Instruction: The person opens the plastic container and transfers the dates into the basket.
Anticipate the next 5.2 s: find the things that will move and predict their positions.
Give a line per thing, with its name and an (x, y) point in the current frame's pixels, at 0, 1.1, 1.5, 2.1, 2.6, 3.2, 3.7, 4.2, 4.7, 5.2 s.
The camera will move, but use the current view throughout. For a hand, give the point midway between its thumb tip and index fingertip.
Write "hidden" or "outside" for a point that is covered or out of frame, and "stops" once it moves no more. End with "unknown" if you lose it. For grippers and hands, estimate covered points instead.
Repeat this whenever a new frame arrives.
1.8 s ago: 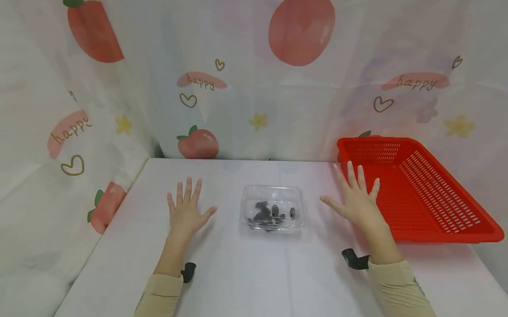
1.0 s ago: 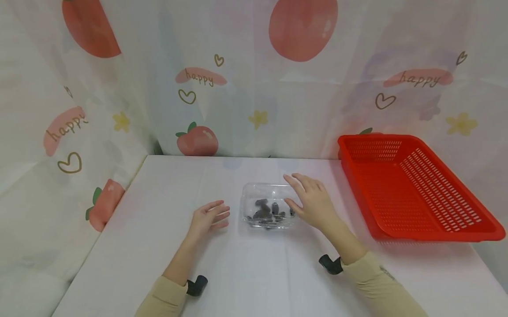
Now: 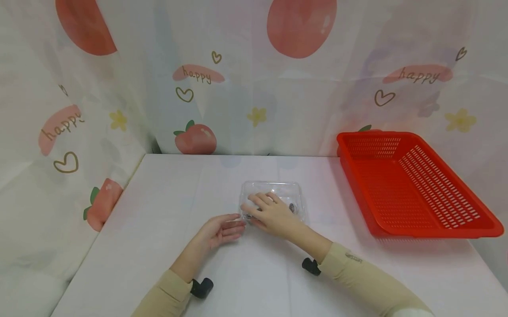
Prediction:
right hand: (255, 214) (253, 218) (252, 218) (253, 217) (255, 218) (255, 216) (254, 215) (255, 215) (253, 206) (253, 201)

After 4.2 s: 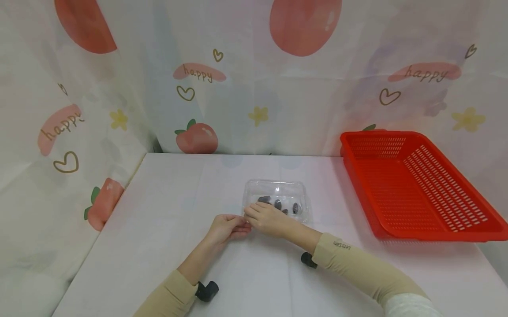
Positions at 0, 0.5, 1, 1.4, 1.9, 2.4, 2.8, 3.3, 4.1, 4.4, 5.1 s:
clear plastic clamshell container: (275, 203) (275, 202) (275, 200) (276, 199) (276, 195) (275, 191) (274, 189) (273, 189) stops
right hand: (257, 216) (255, 207) (255, 202) (259, 190) (265, 168) (275, 149) (276, 143) (277, 146) (278, 157) unknown

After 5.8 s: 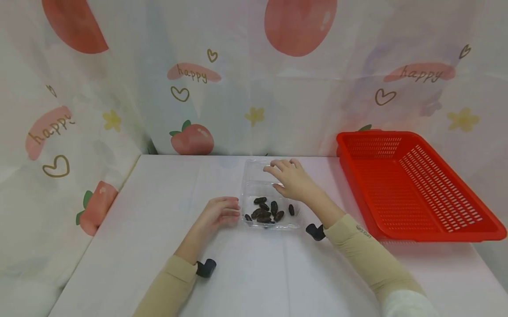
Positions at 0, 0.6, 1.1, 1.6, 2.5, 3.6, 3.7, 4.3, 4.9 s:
dark brown date: (274, 208) (274, 208) (274, 208) (273, 208) (275, 206) (314, 189) (319, 189) (359, 189) (380, 190)
right hand: (278, 177) (281, 199) (282, 204) (282, 203) (288, 205) (327, 192) (332, 192) (371, 194) (389, 194)

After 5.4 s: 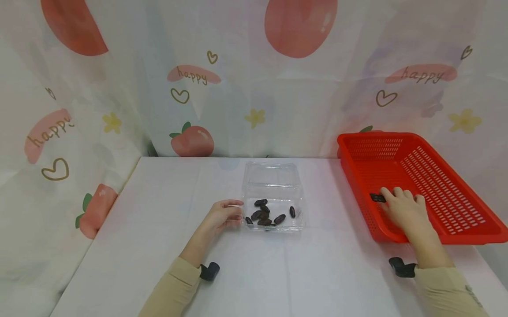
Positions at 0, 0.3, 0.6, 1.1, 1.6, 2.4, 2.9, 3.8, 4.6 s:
right hand: (388, 200) (387, 203) (386, 205) (387, 199) (360, 192) (301, 201) (293, 207) (289, 218) (288, 214)

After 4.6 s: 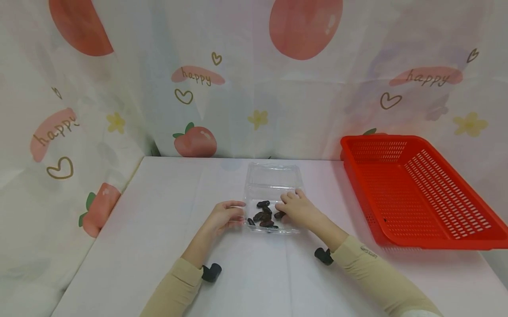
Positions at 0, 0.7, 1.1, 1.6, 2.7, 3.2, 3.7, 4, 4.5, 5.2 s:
dark brown date: (280, 215) (290, 205) (310, 195) (344, 192) (394, 201) (394, 204) (388, 212) stops
right hand: (290, 215) (301, 206) (321, 198) (354, 196) (401, 204) (401, 207) (402, 207) (401, 204) (377, 193) (308, 200)

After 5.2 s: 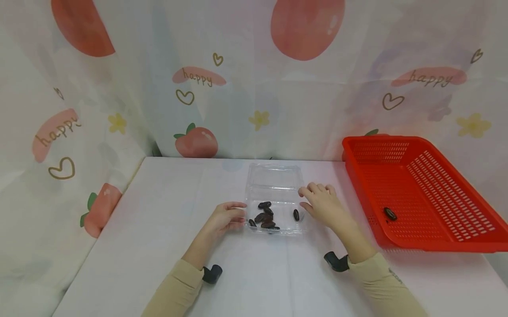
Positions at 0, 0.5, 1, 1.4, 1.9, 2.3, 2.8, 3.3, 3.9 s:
dark brown date: (268, 211) (268, 211) (268, 211) (268, 210) (268, 209) (268, 208) (281, 202) (319, 197) (374, 202)
right hand: (310, 201) (285, 211) (277, 210) (277, 210) (279, 210) (278, 209) (293, 204) (330, 202) (383, 208)

